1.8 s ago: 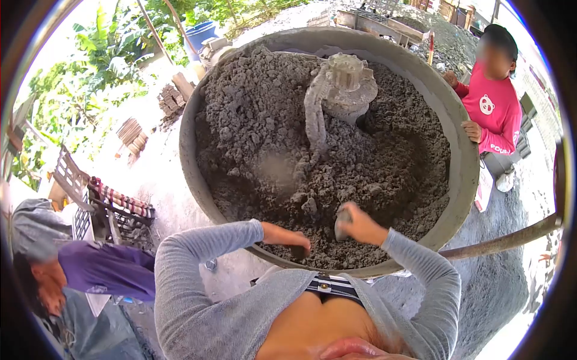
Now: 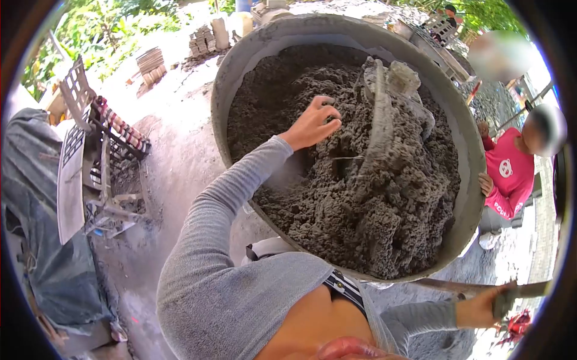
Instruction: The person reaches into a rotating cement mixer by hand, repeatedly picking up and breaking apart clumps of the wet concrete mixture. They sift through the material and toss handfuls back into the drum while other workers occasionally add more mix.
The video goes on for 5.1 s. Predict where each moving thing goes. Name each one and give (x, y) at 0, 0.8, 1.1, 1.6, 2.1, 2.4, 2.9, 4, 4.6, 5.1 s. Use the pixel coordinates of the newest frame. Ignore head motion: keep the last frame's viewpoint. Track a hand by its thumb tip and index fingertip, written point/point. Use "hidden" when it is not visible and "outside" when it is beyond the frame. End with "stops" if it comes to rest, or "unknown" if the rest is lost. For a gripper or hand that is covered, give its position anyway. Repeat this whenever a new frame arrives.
grey concrete clump: hidden hidden hidden hidden hidden hidden (393, 202) (386, 196) (391, 183) (397, 181)
left hand: (339, 127)/(339, 121) (313, 133)/(309, 121) (311, 135)/(309, 124) (316, 194)/(314, 190) (316, 171)/(315, 166) (313, 173)/(310, 170) (312, 162)/(311, 156) (303, 133)/(305, 114) (268, 80)/(256, 69) (318, 106)/(318, 92)
right hand: (508, 284)/(516, 279) (311, 96)/(317, 87) (394, 176)/(393, 175) (338, 217)/(331, 205) (331, 217)/(330, 211) (356, 215)/(356, 206) (391, 204)/(389, 198) (381, 199)/(384, 190) (387, 184)/(389, 176) (392, 176)/(395, 163)

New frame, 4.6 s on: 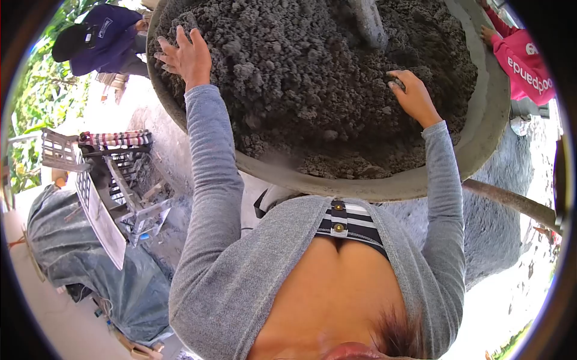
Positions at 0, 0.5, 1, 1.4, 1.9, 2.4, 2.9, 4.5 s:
grey concrete clump: (398, 84) (401, 85) (371, 90) (377, 95) (382, 99) (387, 103) (359, 176) hidden
left hand: (197, 30)/(182, 26) (261, 28)/(258, 12) (350, 110)/(358, 89) (288, 41)/(299, 41) (293, 131)/(294, 126) (321, 111)/(314, 108) (339, 156)/(331, 159) (267, 89)/(262, 75)
right hand: (393, 86)/(393, 75) (393, 80)/(391, 62) (381, 105)/(362, 87) (369, 143)/(353, 136) (376, 124)/(373, 118) (378, 110)/(376, 102) (361, 160)/(359, 153) unknown

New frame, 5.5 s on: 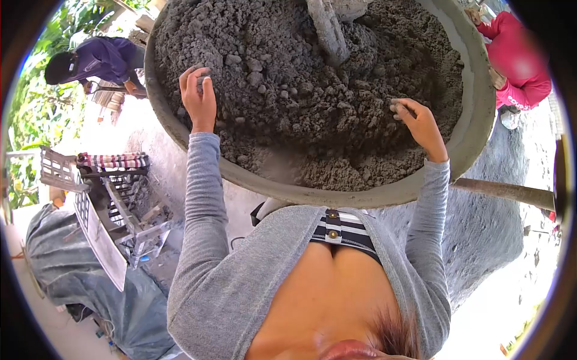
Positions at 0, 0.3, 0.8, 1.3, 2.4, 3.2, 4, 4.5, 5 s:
left hand: (207, 77)/(208, 71) (177, 89)/(181, 78) (121, 114)/(125, 89) (146, 114)/(155, 89) (275, 132)/(279, 116) (278, 116)/(279, 108) (275, 114)/(272, 110) (281, 119)/(282, 114) (291, 129)/(292, 126)
right hand: (398, 106)/(394, 101) (373, 104)/(373, 100) (411, 97)/(409, 82) (452, 136)/(451, 118) (356, 140)/(368, 136) (339, 129)/(344, 120) (331, 137)/(335, 124) (335, 129)/(341, 117) (345, 118)/(351, 106)

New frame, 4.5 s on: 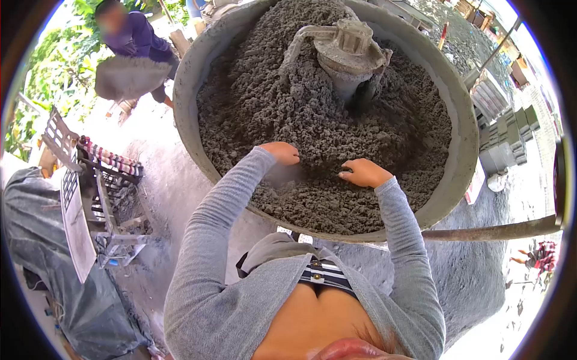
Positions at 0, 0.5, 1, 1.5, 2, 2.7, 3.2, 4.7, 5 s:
small grey concrete fragment: hidden hidden hidden (301, 106) (224, 87) hidden hidden hidden hidden
left hand: (296, 159)/(296, 156) (304, 170)/(304, 168) (304, 158)/(311, 155) (288, 115)/(301, 106) (217, 88)/(224, 68) (262, 89)/(266, 73) (279, 138)/(285, 130) (280, 141)/(283, 137) (280, 142)/(285, 137)
right hand: (341, 175)/(346, 168) (350, 168)/(355, 159) (344, 166)/(347, 157) (351, 128)/(351, 125) (333, 157)/(330, 157) (324, 173)/(327, 169) (323, 163)/(328, 161) (320, 194)/(325, 188) (318, 195)/(326, 190)

